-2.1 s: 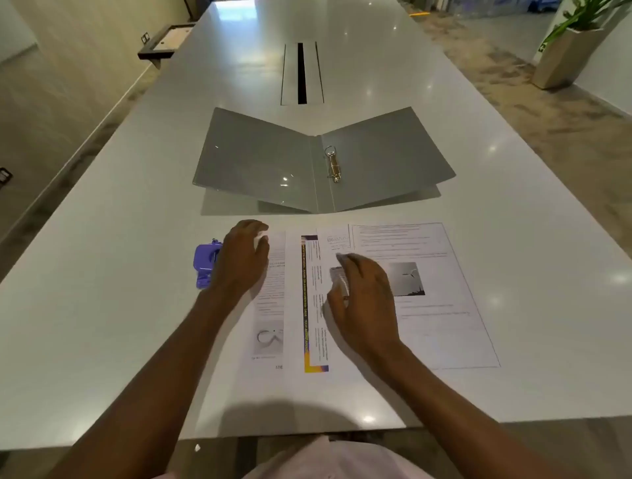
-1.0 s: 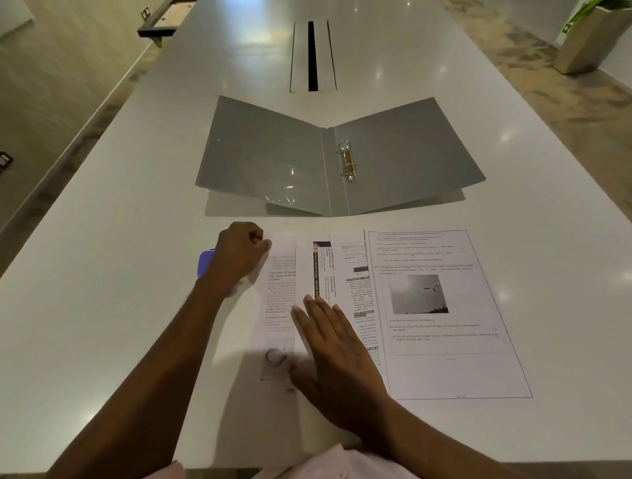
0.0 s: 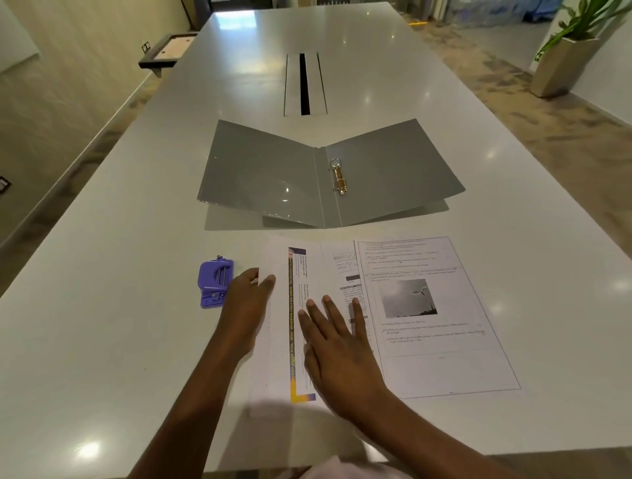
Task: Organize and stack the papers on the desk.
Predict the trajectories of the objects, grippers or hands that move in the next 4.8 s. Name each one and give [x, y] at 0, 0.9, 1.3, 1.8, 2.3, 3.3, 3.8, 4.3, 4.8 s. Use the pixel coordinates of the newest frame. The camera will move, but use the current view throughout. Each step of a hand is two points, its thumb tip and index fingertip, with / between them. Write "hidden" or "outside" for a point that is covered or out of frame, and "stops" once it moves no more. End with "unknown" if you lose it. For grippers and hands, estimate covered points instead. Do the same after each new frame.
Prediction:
stack of printed papers: [380, 321] [378, 319] [360, 320] [349, 319] [358, 314] [350, 263] [367, 226] [365, 239] [336, 210]
left hand: [271, 274]/[267, 269] [279, 278]/[286, 280] [276, 277]/[287, 283] [285, 280]/[287, 271] [301, 273]/[306, 277] [296, 241]/[300, 228] [322, 222]/[314, 210] [336, 247]/[316, 230] [325, 239]/[313, 225]
right hand: [308, 345]/[305, 313] [363, 330]/[357, 295] [322, 328]/[323, 294] [296, 320]/[301, 287] [369, 318]/[370, 284] [402, 249]/[404, 229] [404, 238]/[402, 230] [390, 265]/[400, 248] [415, 273]/[407, 265]

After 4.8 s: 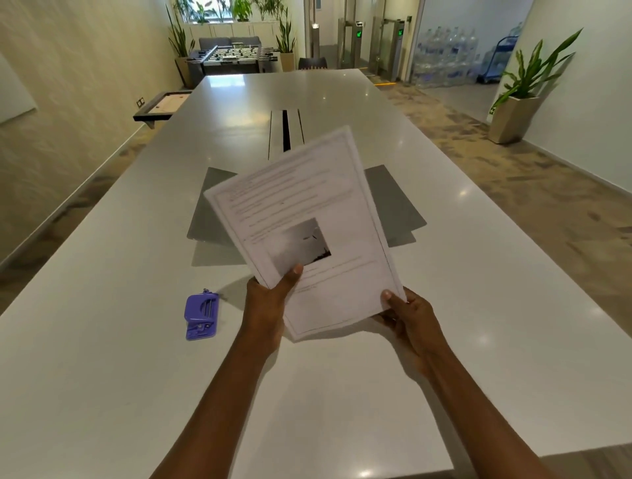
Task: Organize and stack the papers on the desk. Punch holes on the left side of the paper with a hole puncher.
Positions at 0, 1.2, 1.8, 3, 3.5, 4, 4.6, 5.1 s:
stack of printed papers: [311, 242] [340, 267] [342, 276] [321, 260] [330, 261] [311, 310] [304, 335] [335, 340]
purple hole punch: [201, 315] [201, 315] [201, 315] [201, 315] [201, 315] [201, 315] [203, 314] [241, 322]
left hand: [301, 267]/[291, 256] [286, 268]/[284, 259] [292, 294]/[281, 284] [265, 245]/[268, 236] [242, 234]/[270, 250] [257, 304]/[264, 303] [182, 297]/[184, 326] [225, 309]/[221, 336]
right hand: [382, 295]/[376, 289] [396, 284]/[392, 276] [390, 304]/[393, 290] [335, 242]/[333, 223] [353, 253]/[356, 236] [338, 302]/[337, 297] [318, 323]/[325, 322] [352, 331]/[355, 325]

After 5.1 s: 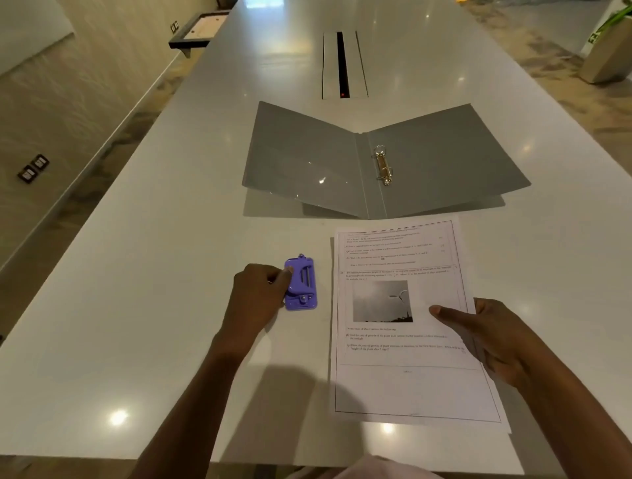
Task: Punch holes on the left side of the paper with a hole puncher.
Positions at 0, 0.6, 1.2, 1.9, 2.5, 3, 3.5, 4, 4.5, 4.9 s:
stack of printed papers: [407, 316] [446, 333] [430, 326] stops
purple hole punch: [299, 283] [356, 318] stops
left hand: [285, 269]/[280, 297] [344, 301]/[340, 325] [346, 300]/[342, 312] [346, 300]/[341, 315] [354, 299]/[338, 312] [354, 300]/[337, 311] [361, 305]/[336, 309] stops
right hand: [433, 310]/[430, 301] [473, 324]/[473, 318] [457, 315]/[459, 309] [452, 312]/[449, 305] [454, 316]/[452, 308] stops

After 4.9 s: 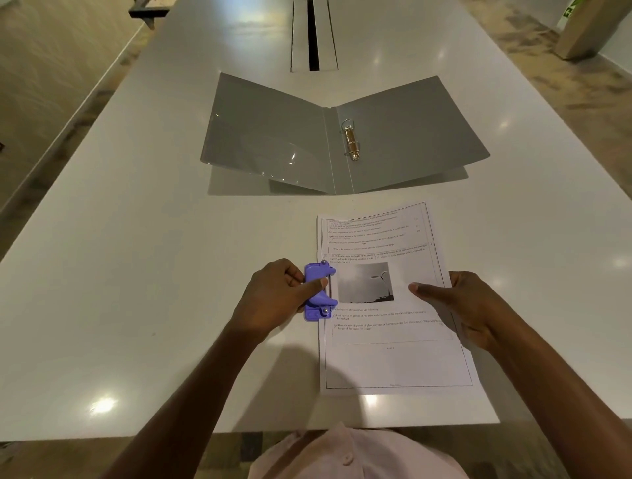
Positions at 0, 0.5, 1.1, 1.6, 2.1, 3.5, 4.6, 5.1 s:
stack of printed papers: [389, 295] [389, 295] [387, 295] [388, 293] [388, 293] [406, 294] [405, 273] [391, 246]
purple hole punch: [319, 290] [318, 291] [319, 291] [318, 291] [319, 292] [317, 289] [233, 261] [230, 258]
left hand: [323, 279]/[302, 284] [322, 280]/[302, 284] [324, 281]/[301, 284] [324, 282]/[301, 282] [321, 283]/[299, 284] [313, 275]/[296, 284] [230, 234]/[217, 229] [333, 236]/[338, 242]
right hand: [413, 286]/[412, 278] [413, 286]/[414, 279] [411, 285]/[412, 277] [411, 284]/[410, 278] [412, 282]/[412, 275] [430, 280]/[422, 274] [434, 266]/[424, 258] [417, 237]/[415, 234]

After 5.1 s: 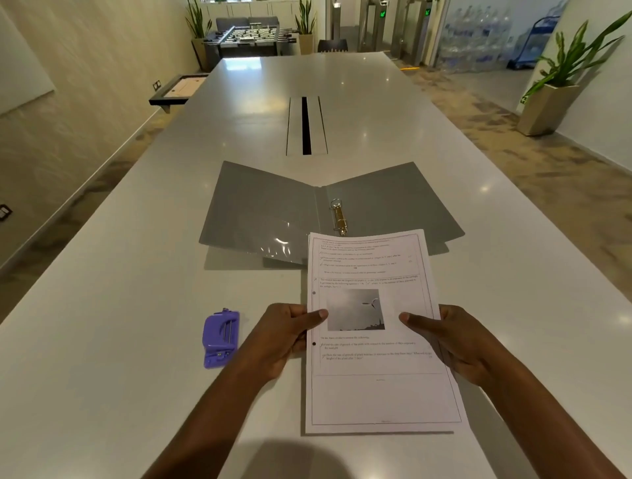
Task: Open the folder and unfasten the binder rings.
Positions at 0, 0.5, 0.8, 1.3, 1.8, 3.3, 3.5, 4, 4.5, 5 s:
stack of printed papers: [377, 325] [385, 223] [403, 203] [412, 235] [429, 280] [438, 319] stops
grey ring binder: [326, 221] [326, 221] [327, 218] [327, 227] [330, 269] [331, 319] stops
left hand: [322, 314]/[327, 319] [313, 218]/[323, 227] [352, 234]/[319, 210] [358, 253]/[322, 222] [366, 300]/[325, 261] [341, 281]/[346, 289] [343, 280]/[347, 289] [341, 279]/[344, 285] stops
right hand: [402, 316]/[401, 310] [411, 226]/[408, 228] [419, 203]/[432, 222] [426, 236]/[436, 245] [451, 280]/[454, 284] [349, 281]/[344, 281] [351, 280]/[345, 284] [352, 280]/[347, 281] [352, 281]/[349, 281] [355, 283]/[354, 280]

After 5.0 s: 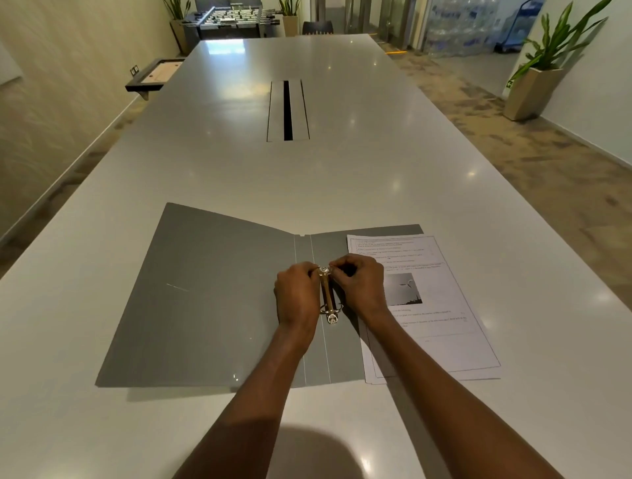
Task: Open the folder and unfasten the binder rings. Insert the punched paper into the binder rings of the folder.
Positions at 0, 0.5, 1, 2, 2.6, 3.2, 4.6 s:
stack of printed papers: [417, 302] [417, 302] [417, 302] [416, 305] [417, 303] [403, 267] [388, 279]
left hand: [316, 269]/[324, 275] [307, 252]/[309, 237] [349, 238]/[345, 243] [355, 261]/[349, 261] [355, 263]/[348, 261] [335, 236]/[333, 236] [324, 264]/[320, 265]
right hand: [334, 269]/[333, 266] [377, 276]/[378, 263] [375, 297]/[375, 278] [374, 303]/[374, 280] [373, 298]/[373, 277] [441, 251]/[477, 277] [428, 262]/[425, 274]

